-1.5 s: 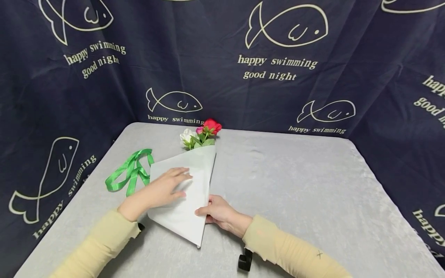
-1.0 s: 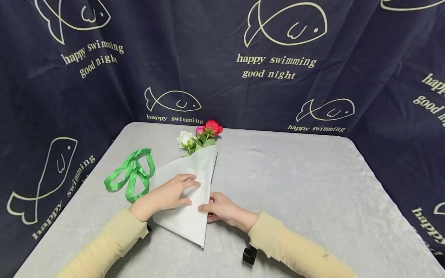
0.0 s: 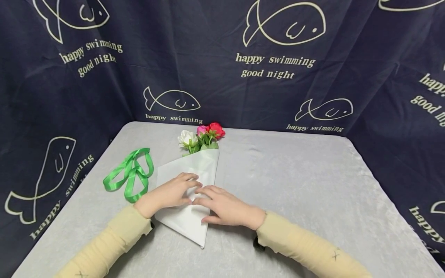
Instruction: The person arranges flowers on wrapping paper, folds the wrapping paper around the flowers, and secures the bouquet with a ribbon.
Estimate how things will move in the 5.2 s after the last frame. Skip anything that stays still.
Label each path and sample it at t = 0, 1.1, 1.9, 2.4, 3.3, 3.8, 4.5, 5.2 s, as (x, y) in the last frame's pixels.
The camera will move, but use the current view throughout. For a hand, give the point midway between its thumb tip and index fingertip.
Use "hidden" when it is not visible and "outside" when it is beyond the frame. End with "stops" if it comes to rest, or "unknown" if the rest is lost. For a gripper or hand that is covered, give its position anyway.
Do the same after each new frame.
green satin ribbon: (130, 170) (130, 170) (142, 172) (141, 172) (149, 165) (163, 157) (208, 160) (242, 152)
left hand: (200, 195) (193, 189) (147, 168) (143, 171) (144, 158) (160, 147) (206, 147) (242, 140)

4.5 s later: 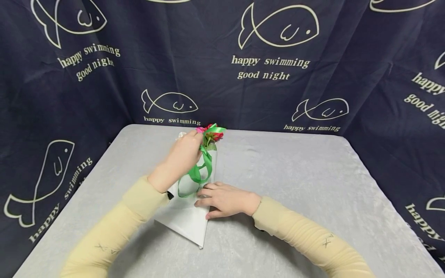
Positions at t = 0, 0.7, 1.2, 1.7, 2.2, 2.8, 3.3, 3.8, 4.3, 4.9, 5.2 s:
green satin ribbon: (204, 161) (238, 152) (242, 151) (232, 163) (231, 170) (227, 175) (225, 175) (226, 175) (248, 160) (258, 160) (266, 160)
left hand: (203, 148) (238, 141) (243, 137) (235, 150) (231, 164) (229, 167) (227, 168) (221, 171) (213, 172) (204, 177) (195, 179)
right hand: (204, 213) (207, 214) (207, 214) (207, 214) (215, 203) (236, 169) (242, 174) (257, 164) (274, 158) (293, 154) (300, 153)

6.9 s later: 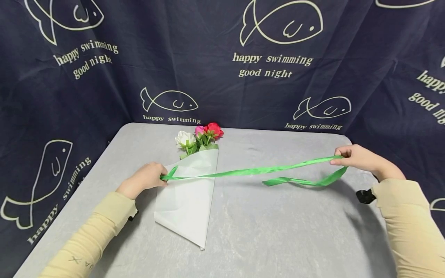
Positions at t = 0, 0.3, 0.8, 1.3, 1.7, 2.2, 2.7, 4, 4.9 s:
green satin ribbon: (282, 168) (279, 170) (278, 164) (281, 157) (285, 157) (253, 178) (253, 179) (245, 185) (244, 186)
left hand: (168, 185) (166, 185) (164, 185) (161, 186) (161, 186) (159, 186) (155, 186) unknown
right hand: (342, 163) (342, 164) (351, 157) (369, 146) (386, 132) (334, 176) (295, 177) (296, 187) (305, 193)

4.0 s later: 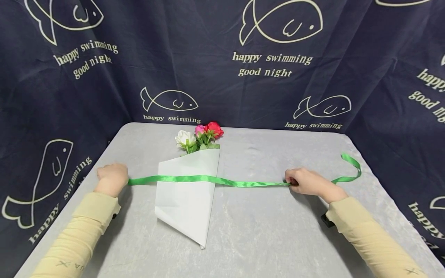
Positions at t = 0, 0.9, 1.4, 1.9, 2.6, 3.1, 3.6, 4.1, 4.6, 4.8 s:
green satin ribbon: (245, 185) (244, 185) (244, 186) (243, 187) (236, 187) (233, 189) (223, 187) (223, 194) stops
right hand: (296, 186) (305, 192) (289, 188) (245, 171) (220, 170) (214, 175) (206, 178) stops

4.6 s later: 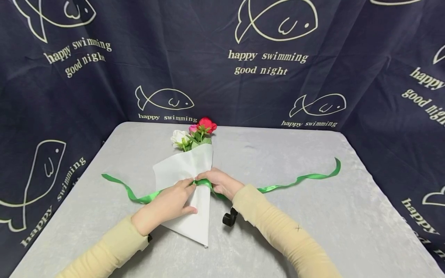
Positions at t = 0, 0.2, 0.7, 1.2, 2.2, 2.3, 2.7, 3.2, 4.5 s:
rose bouquet wrapped in white paper: (191, 172) (190, 173) (189, 173) (193, 163) (211, 122) (213, 119) (222, 113) (229, 113) (241, 112)
green satin ribbon: (220, 195) (220, 196) (221, 197) (222, 193) (228, 207) stops
left hand: (199, 198) (197, 199) (188, 195) (184, 198) (184, 197) (185, 196) (194, 193) (233, 166) (230, 149)
right hand: (200, 179) (201, 178) (200, 179) (203, 170) (219, 135) (221, 132) (228, 128) (232, 125) (239, 123)

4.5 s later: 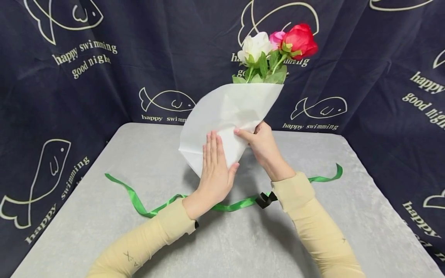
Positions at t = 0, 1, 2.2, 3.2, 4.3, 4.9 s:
rose bouquet wrapped in white paper: (243, 114) (244, 113) (235, 114) (236, 121) (226, 120) (224, 122)
left hand: (232, 150) (229, 140) (235, 148) (231, 150) (223, 142) (222, 143)
right hand: (241, 124) (239, 127) (240, 132) (260, 140) (251, 152) (247, 153)

